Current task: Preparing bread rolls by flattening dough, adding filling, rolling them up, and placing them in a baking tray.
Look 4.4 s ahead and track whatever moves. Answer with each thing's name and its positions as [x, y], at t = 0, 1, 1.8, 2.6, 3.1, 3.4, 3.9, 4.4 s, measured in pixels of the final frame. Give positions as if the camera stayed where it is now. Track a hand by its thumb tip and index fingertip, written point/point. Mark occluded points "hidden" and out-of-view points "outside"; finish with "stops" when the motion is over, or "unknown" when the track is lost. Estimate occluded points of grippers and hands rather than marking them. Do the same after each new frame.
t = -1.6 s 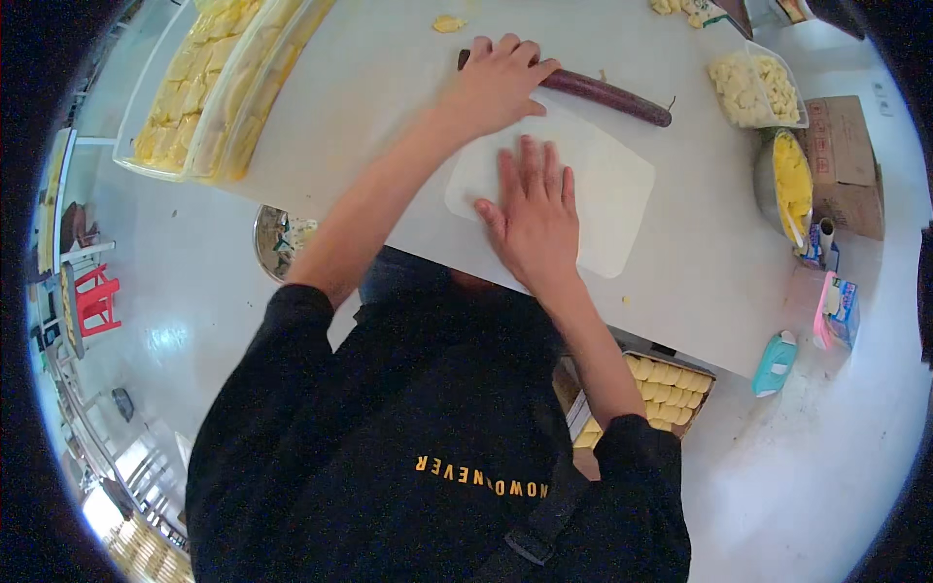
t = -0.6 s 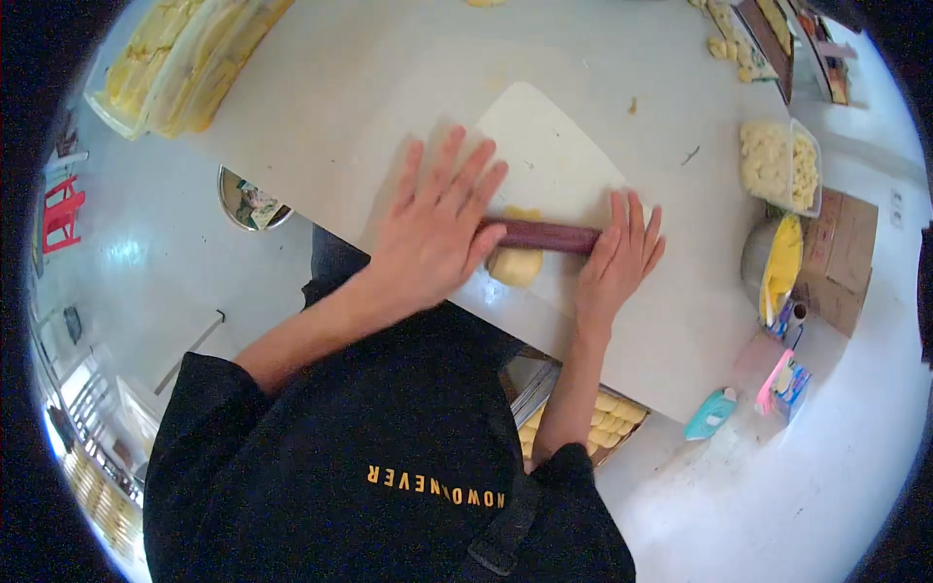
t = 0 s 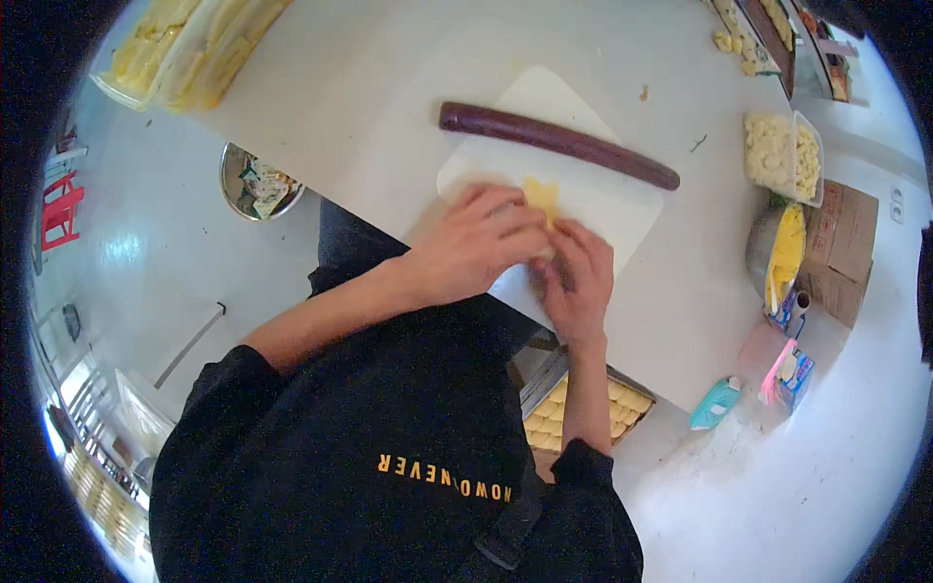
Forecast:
yellow dough piece: [541, 219] [531, 176] [614, 445] [593, 436] [593, 436] [596, 437] [595, 435] hidden
left hand: [522, 256]/[531, 244] [481, 171]/[490, 140] [542, 225]/[578, 192] [486, 205]/[526, 188] [489, 209]/[527, 192] [489, 210]/[526, 191] [487, 211]/[529, 194] [480, 215]/[507, 148]
right hand: [547, 253]/[557, 240] [509, 193]/[534, 148] [618, 435]/[620, 441] [596, 442]/[599, 435] [599, 438]/[599, 433] [600, 438]/[600, 434] [604, 438]/[602, 436] [649, 432]/[663, 427]

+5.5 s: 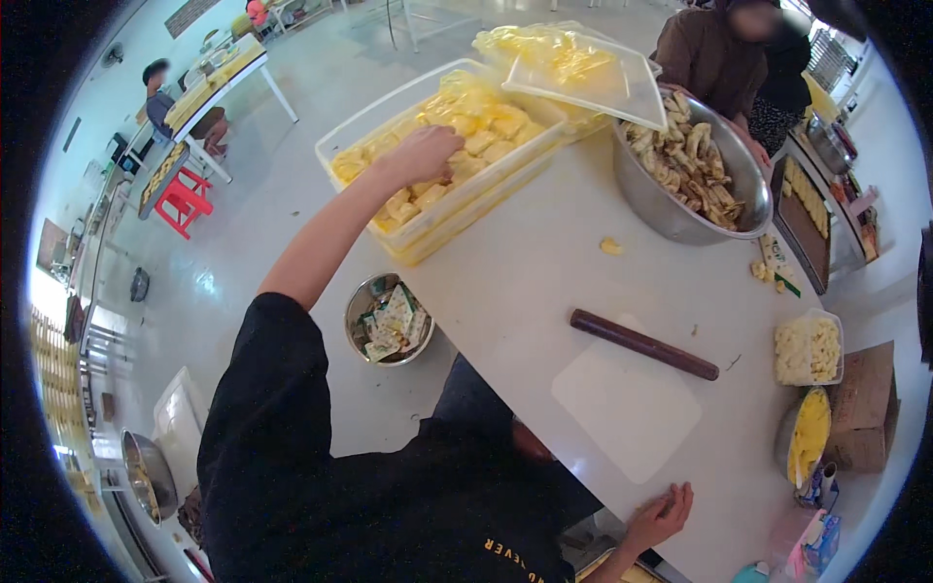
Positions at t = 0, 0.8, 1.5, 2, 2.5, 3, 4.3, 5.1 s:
yellow dough piece: [452, 152] [525, 257] [576, 352] [602, 402] [631, 437] [619, 409] [628, 435] [629, 419]
left hand: [447, 171]/[454, 150] [535, 276]/[524, 262] [612, 360]/[585, 378] [612, 389]/[606, 385] [633, 429]/[633, 410] [616, 402]/[619, 376] [612, 430]/[622, 415] [637, 395]/[622, 385]
right hand: [669, 499]/[676, 489] [673, 430]/[672, 413] [620, 374]/[602, 382] [623, 397]/[618, 399] [648, 427]/[651, 426] [627, 412]/[644, 396] [624, 440]/[645, 423] [649, 412]/[656, 410]

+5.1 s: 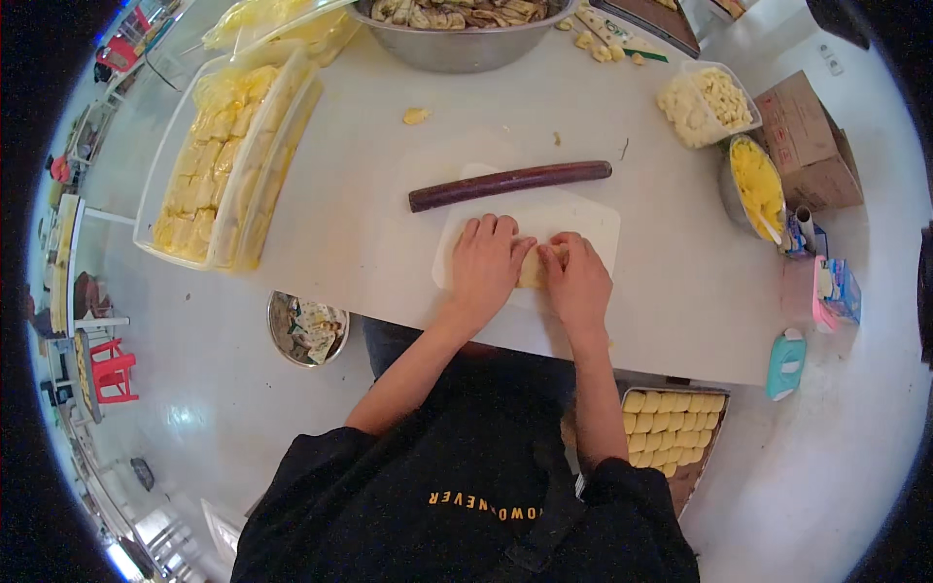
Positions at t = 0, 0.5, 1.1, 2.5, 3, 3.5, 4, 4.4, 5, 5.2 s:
dark wooden rolling pin: [510, 181] [510, 181] [510, 181] [521, 261] [508, 305] [523, 253] [516, 263] [511, 208] [407, 162] [415, 158]
small yellow dough scrap: [415, 115] [415, 115] [434, 133] hidden hidden hidden hidden hidden hidden hidden
white butter spatula: [770, 227] [770, 227] [770, 227] [770, 227] [770, 227] [770, 227] [770, 227] [770, 227] [762, 223] [775, 209]
left hand: [531, 237]/[510, 236] [523, 259]/[523, 240] [447, 140]/[439, 126] [495, 220]/[475, 187] [480, 313]/[468, 264] [498, 214]/[473, 174] [483, 253]/[469, 211] [501, 212]/[505, 184] [387, 182]/[389, 152] [383, 200]/[387, 164]
right hand: [558, 246]/[566, 239] [553, 261]/[558, 253] [564, 262]/[568, 243] [587, 229]/[602, 202] [586, 307]/[590, 273] [592, 220]/[601, 197] [575, 248]/[583, 225] [679, 213]/[682, 204] [767, 223]/[779, 220] [776, 218]/[780, 217]

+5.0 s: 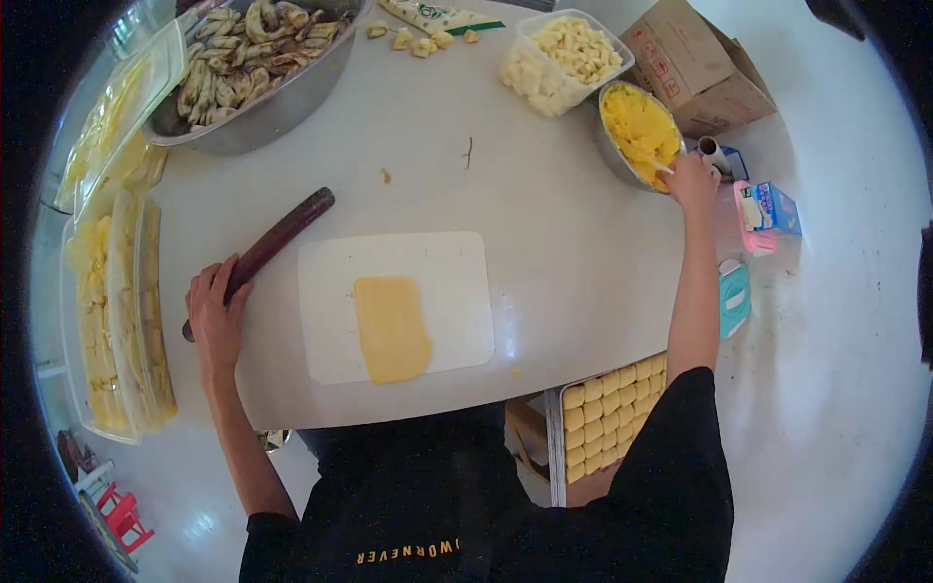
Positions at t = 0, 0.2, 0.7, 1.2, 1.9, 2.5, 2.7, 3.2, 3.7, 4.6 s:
white butter spatula: [662, 169] [673, 150] [604, 218] [673, 163] [657, 180] stops
small banana chunk: hidden hidden hidden hidden hidden [433, 48] [432, 52] [447, 209] [396, 324] [381, 334]
left hand: [242, 289]/[232, 257] [241, 315]/[227, 283] [276, 380]/[264, 359] [279, 378]/[270, 359] [281, 380]/[273, 363] [285, 386]/[278, 366] [284, 389]/[277, 366] [281, 384]/[275, 362] [290, 376]/[286, 355] [389, 380]/[382, 347]
right hand: [667, 167]/[681, 159] [676, 160]/[681, 156] [615, 247]/[611, 227] [674, 178]/[677, 177] [567, 198]/[573, 178] [424, 68]/[446, 34] [417, 62]/[432, 36] [432, 219]/[437, 183] [413, 337]/[412, 294] [420, 373]/[413, 356]

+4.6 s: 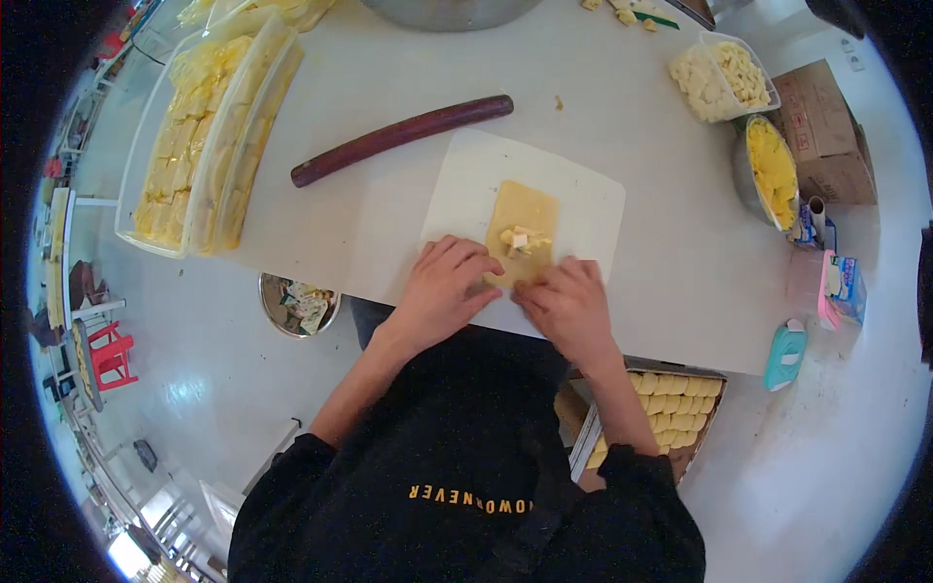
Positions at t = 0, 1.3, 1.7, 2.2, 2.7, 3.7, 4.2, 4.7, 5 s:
dark wooden rolling pin: [401, 133] [401, 133] [401, 133] [401, 133] [401, 133] [399, 128] [501, 193] [503, 228] [505, 216]
yellow dough piece: [522, 239] [521, 226] [537, 233] [518, 233] [541, 242] [509, 247] stops
left hand: [491, 289]/[501, 253] [505, 251]/[498, 219] [502, 242]/[522, 207] [487, 259]/[497, 214] [539, 251]/[534, 208] [391, 167]/[390, 121] [484, 204]/[498, 175] [519, 187]/[503, 154] [509, 185]/[494, 141]
right hand: [523, 294]/[527, 273] [535, 200]/[528, 191] [551, 247]/[540, 207] [536, 258]/[548, 233] [605, 257]/[605, 237] [627, 371]/[630, 358] [668, 331]/[666, 318] [578, 213]/[588, 190] [582, 208]/[588, 183]

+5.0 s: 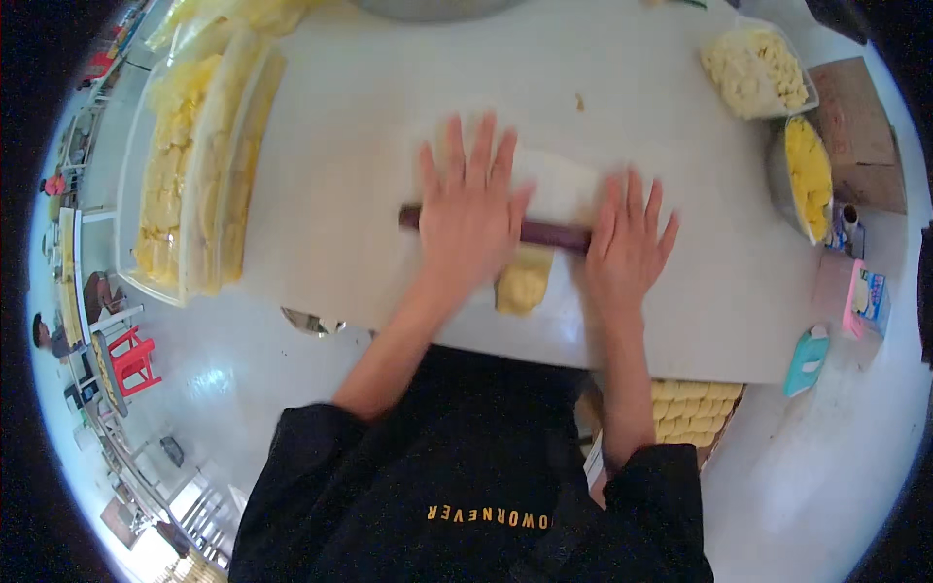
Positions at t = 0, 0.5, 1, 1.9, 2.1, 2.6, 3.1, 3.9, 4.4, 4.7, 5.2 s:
dark wooden rolling pin: [522, 230] [540, 183] [536, 180] [536, 180] [536, 180] [535, 229] [527, 240] [547, 199] stops
yellow dough piece: [523, 278] [523, 269] [525, 283] [537, 280] [535, 291] [529, 292] [529, 292] [538, 288] [544, 251] stops
left hand: [524, 201]/[506, 151] [518, 110]/[511, 77] [520, 296]/[522, 235] [533, 268]/[516, 236] [533, 289]/[521, 241] [503, 244]/[513, 209] [509, 221]/[490, 175] [527, 300]/[531, 293] [535, 219]/[526, 215] [520, 266]/[520, 223] [505, 270]/[509, 225]
right hand: [606, 223]/[613, 192] [578, 217]/[580, 219] [545, 313]/[546, 296] [629, 303]/[624, 270] [592, 285]/[588, 250] [611, 196]/[623, 170] [616, 226]/[618, 195] [552, 301]/[551, 290] [563, 220]/[562, 220] [554, 260]/[572, 224] [530, 269]/[577, 219]

